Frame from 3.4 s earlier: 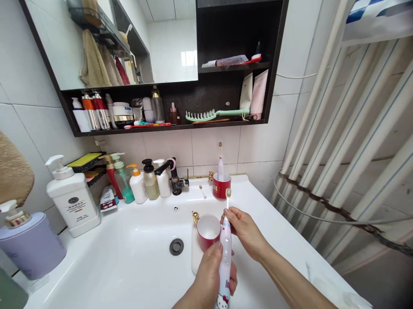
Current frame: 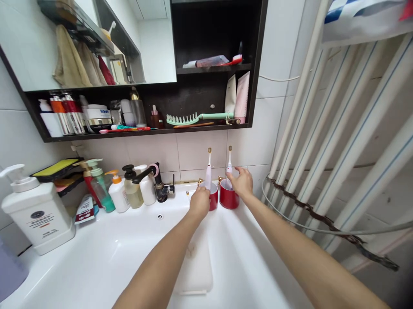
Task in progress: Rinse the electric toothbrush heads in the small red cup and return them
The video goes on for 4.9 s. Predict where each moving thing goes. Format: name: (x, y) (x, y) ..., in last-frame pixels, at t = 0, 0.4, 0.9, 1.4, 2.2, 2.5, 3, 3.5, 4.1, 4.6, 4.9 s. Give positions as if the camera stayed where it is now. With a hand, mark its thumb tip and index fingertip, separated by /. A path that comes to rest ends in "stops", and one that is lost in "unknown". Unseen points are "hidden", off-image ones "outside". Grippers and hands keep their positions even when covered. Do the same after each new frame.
pink and blue electric toothbrush handle: (208, 180) (193, 224) (197, 221) (180, 288) (183, 293) (183, 294) (182, 294) (182, 294) (181, 293) (185, 298) (165, 275)
red cup with gold handle: (211, 197) (201, 250) (195, 260) (186, 247) stops
white toothbrush head with yellow bristles: (209, 155) (193, 189) (221, 171) (196, 204) (203, 208) (203, 209) (205, 207) (206, 209) (208, 208) (216, 206) (196, 201)
left hand: (213, 198)/(211, 194) (195, 251)/(199, 246) (186, 263)/(192, 255) (185, 243)/(200, 260) (190, 250)/(202, 267) (190, 250)/(204, 267) (189, 247)/(205, 269) (189, 247)/(204, 270) (192, 249)/(202, 269) (194, 252)/(205, 277) (173, 233)/(186, 253)
right hand: (225, 174)/(232, 170) (192, 214)/(192, 213) (204, 200)/(204, 196) (200, 215)/(193, 217) (204, 215)/(201, 220) (203, 216)/(201, 221) (205, 215)/(203, 220) (206, 214)/(204, 219) (206, 214)/(204, 219) (211, 210)/(210, 214) (195, 207)/(195, 207)

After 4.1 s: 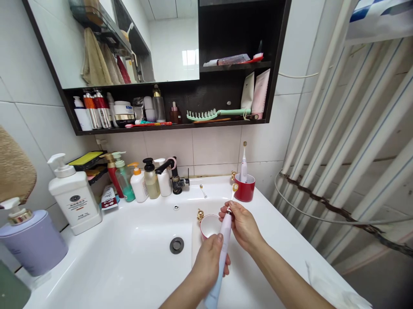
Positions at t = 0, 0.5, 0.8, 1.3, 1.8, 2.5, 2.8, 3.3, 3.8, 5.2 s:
pink and blue electric toothbrush handle: (221, 260) (225, 264) (206, 246) (205, 237) (218, 247) (228, 260) (226, 260) (225, 259) (224, 257) (219, 206)
red cup with gold handle: (210, 229) (210, 229) (210, 229) (210, 229) (210, 229) (210, 229) (210, 229) (210, 229) (210, 229) (212, 242)
white toothbrush head with yellow bristles: (233, 195) (240, 193) (216, 191) (195, 190) stops
white toothbrush head with yellow bristles: (203, 191) (203, 191) (203, 191) (210, 190) (219, 190) (235, 198) (235, 196) (232, 195) (230, 193) (241, 160)
left hand: (220, 230)/(229, 248) (221, 234)/(232, 255) (201, 217)/(213, 235) (196, 214)/(210, 229) (210, 223)/(221, 240) (222, 234)/(232, 253) (220, 232)/(232, 252) (219, 231)/(233, 250) (217, 231)/(229, 246) (203, 220)/(209, 219)
right hand: (229, 201)/(227, 206) (234, 198)/(233, 202) (216, 197)/(214, 197) (196, 187)/(197, 186) (216, 192)/(215, 195) (231, 199)/(235, 208) (232, 198)/(233, 206) (229, 200)/(231, 210) (226, 201)/(227, 214) (219, 201)/(217, 201)

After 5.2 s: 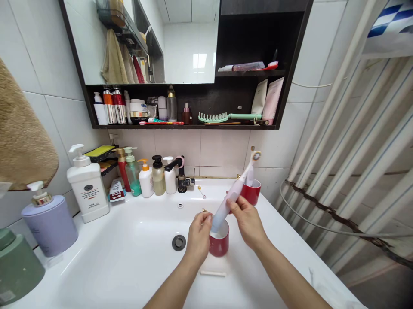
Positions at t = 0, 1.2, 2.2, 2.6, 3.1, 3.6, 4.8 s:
Hello Kitty electric toothbrush handle: (250, 176) (250, 176) (250, 176) (250, 176) (253, 179) (250, 216) (236, 253)
pink and blue electric toothbrush handle: (227, 206) (228, 170) stops
red cup with gold handle: (251, 191) (251, 191) (251, 191) (251, 191) (250, 194) (241, 235) (216, 229)
red cup with gold handle: (219, 239) (229, 188) stops
white toothbrush head with yellow bristles: (252, 152) (252, 152) (252, 152) (252, 152) (256, 154) (259, 179) (236, 186)
white toothbrush head with yellow bristles: (252, 163) (228, 151) stops
left hand: (211, 218)/(216, 218) (232, 186)/(230, 182) (227, 170)/(233, 173) (212, 183)/(229, 212) (208, 222)/(213, 244) (237, 215)/(233, 207) unknown
right hand: (228, 201)/(225, 201) (227, 174)/(226, 176) (257, 177)/(244, 168) (246, 185)/(244, 209) (252, 192)/(254, 191) (247, 239)/(247, 237) (250, 209)/(245, 219)

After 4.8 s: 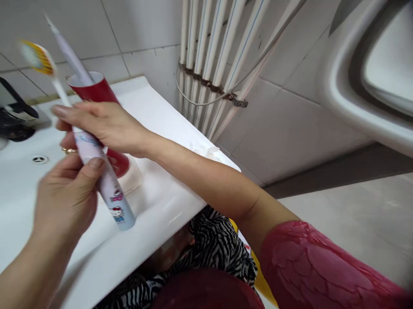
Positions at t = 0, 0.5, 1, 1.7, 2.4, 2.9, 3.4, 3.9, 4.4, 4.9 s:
Hello Kitty electric toothbrush handle: (103, 179) (66, 207) (32, 199) (58, 200) (22, 206) (33, 182) (24, 185) (16, 189) (52, 192) (69, 187)
white toothbrush head with yellow bristles: (49, 73) (34, 82) outside (37, 78) (55, 92) (73, 117) (76, 118) (78, 120) stops
white toothbrush head with yellow bristles: (73, 125) (73, 125) (73, 125) (73, 125) (73, 125) (73, 125) (73, 125) (48, 117) (104, 99) (91, 97)
right hand: (64, 105)/(63, 130) (64, 115)/(61, 128) (1, 93)/(23, 116) (50, 98)/(57, 115) (64, 99)/(73, 110) (71, 117)/(77, 115) (57, 130)/(63, 124) (31, 119)/(42, 117) (58, 84)/(78, 105) (45, 94)/(75, 115)

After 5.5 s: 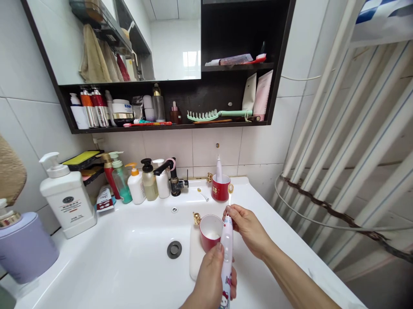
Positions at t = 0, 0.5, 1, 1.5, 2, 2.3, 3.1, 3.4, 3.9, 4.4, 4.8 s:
Hello Kitty electric toothbrush handle: (226, 261) (224, 262) (224, 263) (216, 232) (214, 218) (248, 200) (245, 171) (244, 170) (240, 172) stops
pink and blue electric toothbrush handle: (219, 172) (219, 172) (219, 172) (219, 172) (219, 172) (219, 172) (219, 172) (220, 169) (218, 208) (228, 201) (224, 257)
red cup with gold handle: (211, 233) (211, 233) (211, 233) (211, 233) (219, 244) (249, 223) (247, 191) (246, 188) stops
red cup with gold handle: (221, 187) (221, 187) (221, 187) (221, 187) (221, 187) (221, 187) (221, 187) (226, 188) (226, 235) (223, 247) (214, 236)
white toothbrush head with yellow bristles: (230, 196) (231, 195) (230, 195) (227, 174) (210, 183) (246, 162) (243, 150) (241, 150) stops
white toothbrush head with yellow bristles: (217, 150) (217, 150) (217, 150) (217, 150) (217, 150) (217, 150) (217, 150) (219, 150) (215, 177) (250, 154) (222, 186)
left hand: (218, 240)/(232, 259) (219, 240)/(230, 257) (220, 242)/(230, 258) (205, 227)/(214, 232) (217, 245)/(220, 238) (248, 226)/(248, 220) (249, 186)/(246, 181) (231, 186)/(228, 181) (223, 233)/(226, 227) (219, 253)/(225, 247) (213, 233)/(227, 244)
right hand: (228, 206)/(228, 219) (226, 207)/(227, 220) (226, 207)/(225, 221) (216, 214)/(214, 213) (213, 210)/(212, 213) (244, 191)/(243, 197) (243, 171)/(242, 176) (243, 169)/(244, 170) (215, 197)/(213, 195) (238, 180)/(232, 177) (225, 214)/(218, 212)

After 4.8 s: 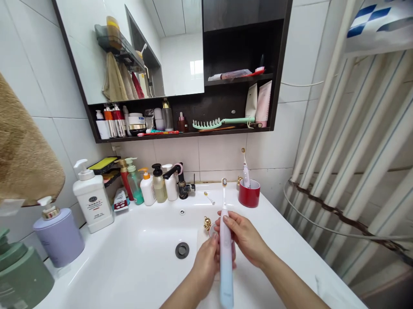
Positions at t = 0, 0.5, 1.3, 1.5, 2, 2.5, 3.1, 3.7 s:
pink and blue electric toothbrush handle: (226, 257) (225, 264) (227, 268) (226, 268) (221, 268) (211, 258) (214, 250) (230, 268)
white toothbrush head with yellow bristles: (209, 197) (209, 197) (209, 197) (209, 197) (209, 197) (209, 197) (209, 197) (242, 206)
white toothbrush head with yellow bristles: (224, 190) (231, 202) (233, 203) (234, 203) (236, 203) (206, 196) (205, 197) (200, 198)
left hand: (215, 232)/(229, 244) (217, 234)/(232, 256) (220, 239)/(233, 260) (220, 238)/(232, 259) (220, 236)/(230, 258) (202, 222)/(214, 238) (202, 225)/(217, 241) (225, 244)/(234, 262)
right hand: (226, 215)/(220, 213) (229, 212)/(226, 217) (232, 211)/(228, 217) (232, 211)/(229, 217) (234, 210)/(231, 214) (208, 200)/(209, 201) (208, 194)/(209, 193) (238, 208)/(239, 215)

